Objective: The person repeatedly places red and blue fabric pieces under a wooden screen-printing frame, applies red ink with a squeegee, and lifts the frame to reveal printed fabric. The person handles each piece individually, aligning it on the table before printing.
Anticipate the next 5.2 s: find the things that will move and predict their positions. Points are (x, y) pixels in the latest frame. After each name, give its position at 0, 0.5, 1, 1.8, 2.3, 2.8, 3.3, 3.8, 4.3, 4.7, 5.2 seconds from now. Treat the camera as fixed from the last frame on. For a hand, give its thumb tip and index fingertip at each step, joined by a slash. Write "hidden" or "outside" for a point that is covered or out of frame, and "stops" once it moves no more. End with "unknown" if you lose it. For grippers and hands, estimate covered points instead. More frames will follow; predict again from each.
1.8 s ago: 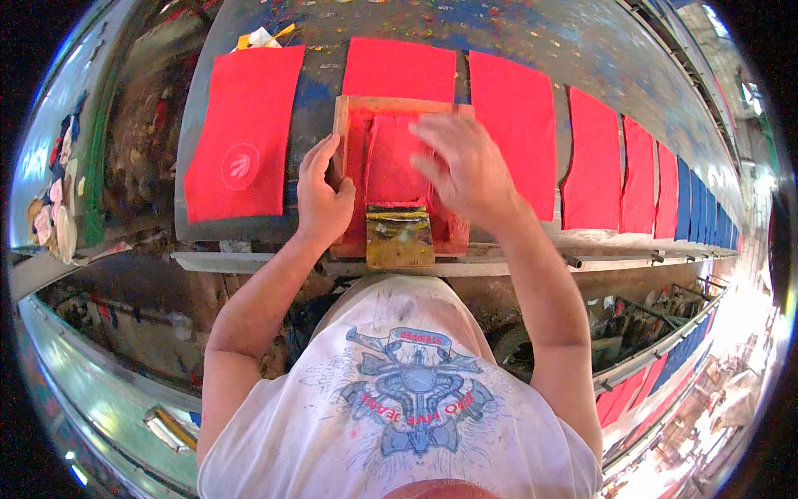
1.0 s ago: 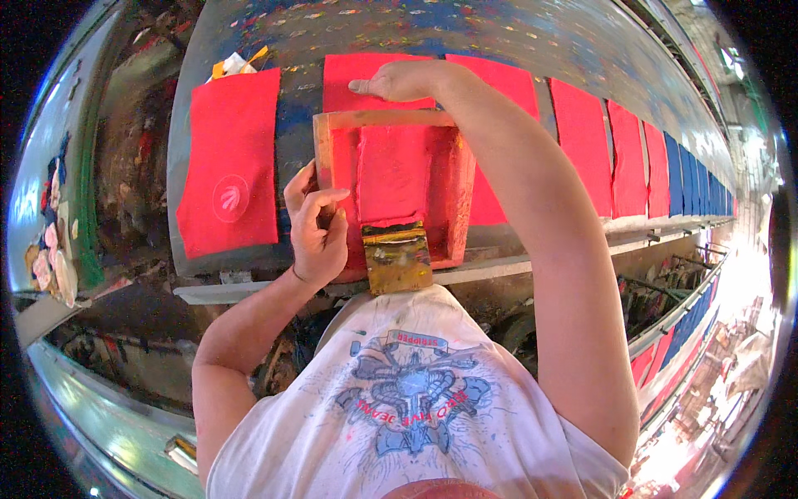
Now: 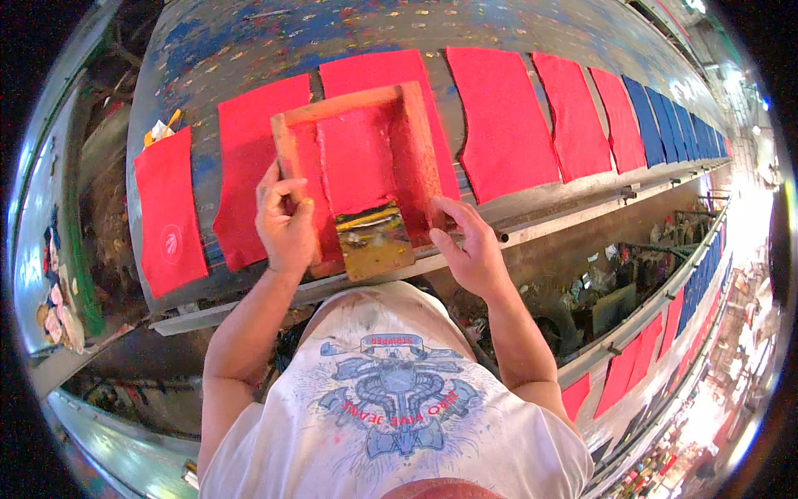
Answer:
wooden screen-printing frame: (359, 175) (389, 180) (398, 177) (417, 169) (402, 178) (378, 178) (384, 178) (253, 183) (198, 279) (200, 234) (214, 235)
yellow squeegee: (374, 242) (416, 237) (413, 233) (419, 232) (422, 241) (422, 241) (415, 242) (284, 281) (222, 342) (218, 290) (224, 285)
red fabric piece: (380, 75) (380, 75) (380, 75) (380, 75) (380, 75) (380, 75) (380, 75) (380, 75) (380, 75) (380, 75) (384, 136)
left hand: (308, 197)/(303, 184) (342, 200)/(343, 188) (351, 194)/(345, 170) (370, 206)/(357, 180) (360, 207)/(346, 180) (341, 210)/(326, 184) (342, 208)/(331, 183) (209, 242)/(183, 226) (178, 328)/(159, 316) (172, 285)/(155, 272) (183, 276)/(169, 263)
right hand: (433, 235)/(438, 204) (466, 231)/(464, 197) (445, 256)/(422, 238) (455, 239)/(430, 222) (475, 237)/(467, 214) (590, 181)/(593, 177) (578, 172)/(579, 169) (564, 184)/(563, 178) (473, 203)/(480, 199) (460, 197)/(469, 195) (465, 190)/(473, 190)

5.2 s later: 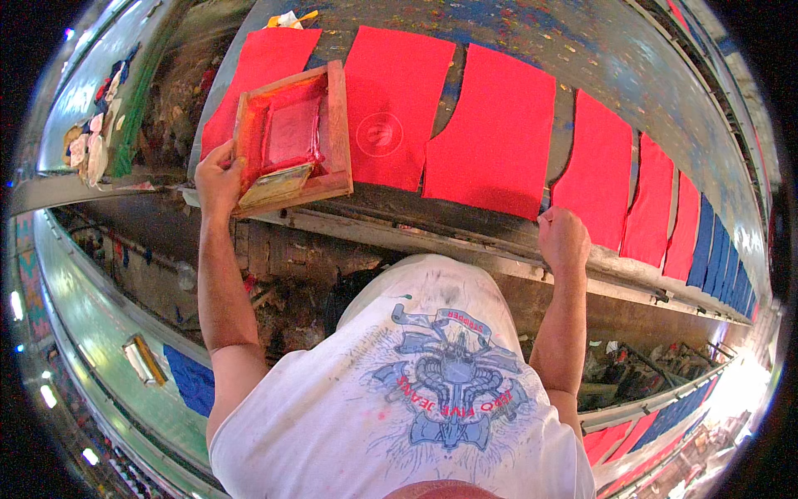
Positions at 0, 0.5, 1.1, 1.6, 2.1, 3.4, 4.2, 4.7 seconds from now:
wooden screen-printing frame: (292, 137) (294, 136) (294, 136) (294, 136) (294, 136) (294, 136) (354, 109) (488, 171)
yellow squeegee: (276, 187) (274, 185) (274, 185) (274, 185) (274, 185) (274, 185) (326, 199) (476, 237)
red fabric piece: (495, 133) (494, 134) (498, 119) (488, 132) (487, 134) (511, 87) stops
left hand: (241, 158)/(234, 140) (208, 155)/(192, 139) (448, 187)/(452, 169) (434, 175)/(438, 155) (421, 176)/(420, 148) (217, 149)/(210, 140) (276, 133)/(266, 113) (434, 169)/(435, 152)
right hand: (540, 216)/(545, 220) (528, 210)/(538, 219) (540, 155)/(546, 162) (523, 197)/(521, 193) (521, 205)/(519, 200) (495, 219)/(495, 203) (506, 244)/(511, 212) (530, 243)/(539, 226)

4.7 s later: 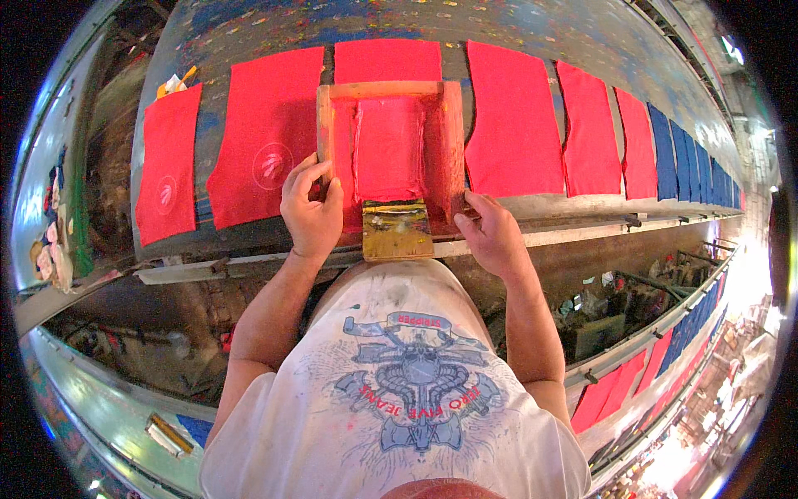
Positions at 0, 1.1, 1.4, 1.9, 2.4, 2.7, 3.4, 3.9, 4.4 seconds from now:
yellow squeegee: (397, 231) (402, 229) (402, 226) (403, 228) (406, 229) (404, 200) (400, 193) (406, 228) (394, 118)
left hand: (333, 180)/(326, 164) (345, 187)/(340, 181) (346, 185)/(341, 179) (345, 188)/(333, 159) (350, 189)/(341, 160) (349, 191)/(344, 161) (349, 190)/(343, 162) (349, 184)/(343, 159) (349, 182)/(345, 157)
right hand: (457, 218)/(463, 196) (430, 249)/(407, 223) (426, 248)/(407, 221) (431, 249)/(408, 221) (429, 249)/(410, 224) (431, 215)/(409, 189) (425, 207)/(402, 185) (430, 242)/(411, 217) (424, 135)/(400, 112)

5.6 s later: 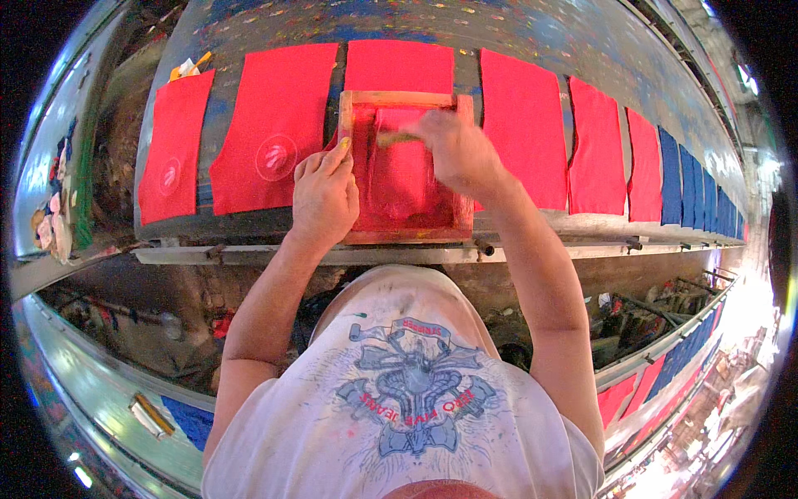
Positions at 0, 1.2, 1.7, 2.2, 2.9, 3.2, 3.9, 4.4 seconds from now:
wooden screen-printing frame: (405, 167) (408, 160) (396, 143) (170, 183) (192, 164) (193, 159) (238, 117) (389, 36)
yellow squeegee: (399, 136) (404, 225) (390, 238) (203, 268) (217, 248) (212, 246) (250, 203) (389, 68)
left hand: (349, 178)/(348, 153) (349, 184)/(341, 153) (320, 190)/(301, 168) (163, 254)/(140, 249) (169, 228)/(150, 216) (167, 225)/(148, 214) (199, 204)/(170, 188) (326, 57)/(293, 39)
right hand: (433, 148)/(407, 131) (387, 82)/(408, 87) (399, 60)/(409, 80) (445, 99)/(446, 95) (462, 175)/(456, 162) (470, 167)/(463, 152) (575, 197)/(570, 182) (560, 221)/(562, 221)

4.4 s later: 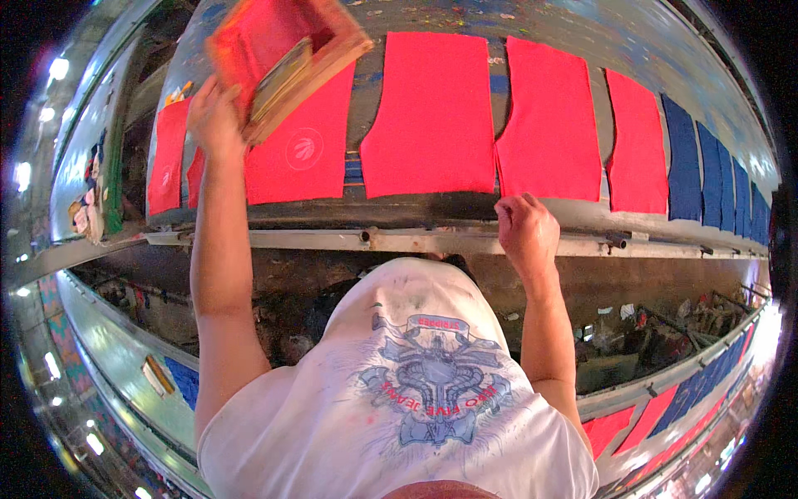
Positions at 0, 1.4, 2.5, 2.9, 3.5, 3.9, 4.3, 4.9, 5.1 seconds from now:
wooden screen-printing frame: (282, 52) outside stops
yellow squeegee: (281, 80) hidden hidden (389, 4) (389, 4) (389, 4) (389, 4) (383, 13) (382, 17)
red fabric piece: (431, 117) (428, 93) (445, 25) (446, 104) (444, 122) (454, 122) (465, 104) (455, 54) (455, 54)
left hand: (236, 84)/(216, 75) (407, 182)/(410, 162) (335, 29)/(333, 14) (378, 138)/(376, 118) (374, 174)/(372, 151) (369, 178)/(361, 142) (447, 166)/(460, 123) (336, 20)/(319, 13) (331, 18)/(323, 11)
right hand: (500, 208)/(506, 208) (485, 132)/(489, 142) (523, 31)/(516, 34) (498, 143)/(495, 141) (498, 182)/(496, 175) (491, 190)/(492, 183) (493, 192)/(496, 188) (537, 212)/(539, 207) (529, 222)/(531, 216)

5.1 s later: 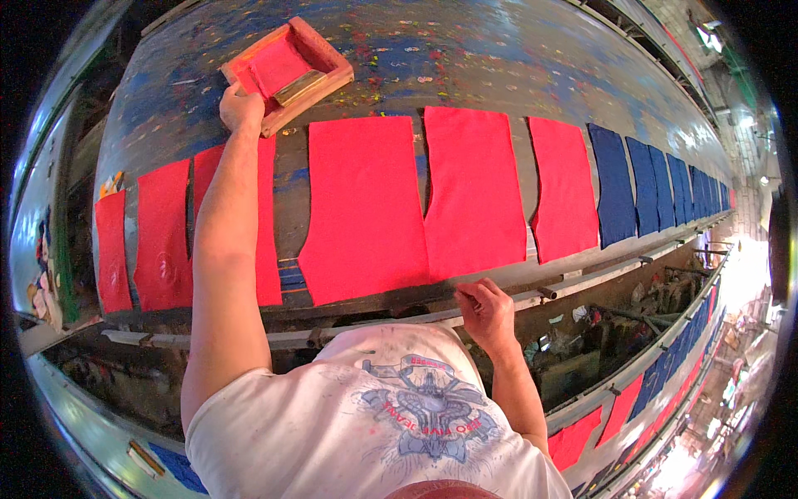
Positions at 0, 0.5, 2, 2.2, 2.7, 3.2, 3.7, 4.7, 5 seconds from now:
wooden screen-printing frame: (286, 72) (285, 75) (370, 273) (371, 275) (371, 267) (357, 277) (354, 276) (356, 276) (354, 283)
yellow squeegee: (299, 87) (284, 100) (379, 304) (379, 305) (375, 305) (381, 312) (368, 233) (377, 309) (365, 226)
left hand: (249, 93)/(241, 85) (228, 91)/(214, 71) (317, 272)/(321, 247) (319, 272)/(321, 247) (322, 271)/(324, 249) (327, 276)/(315, 237) (331, 276)/(320, 241) (318, 265)/(320, 242) (320, 264)/(321, 239)
right hand: (459, 295)/(461, 289) (474, 279)/(474, 272) (446, 293)/(439, 269) (442, 294)/(441, 270) (398, 321)/(380, 300) (409, 324)/(389, 301) (402, 242)/(376, 220) (405, 321)/(383, 298) (399, 233)/(374, 213)

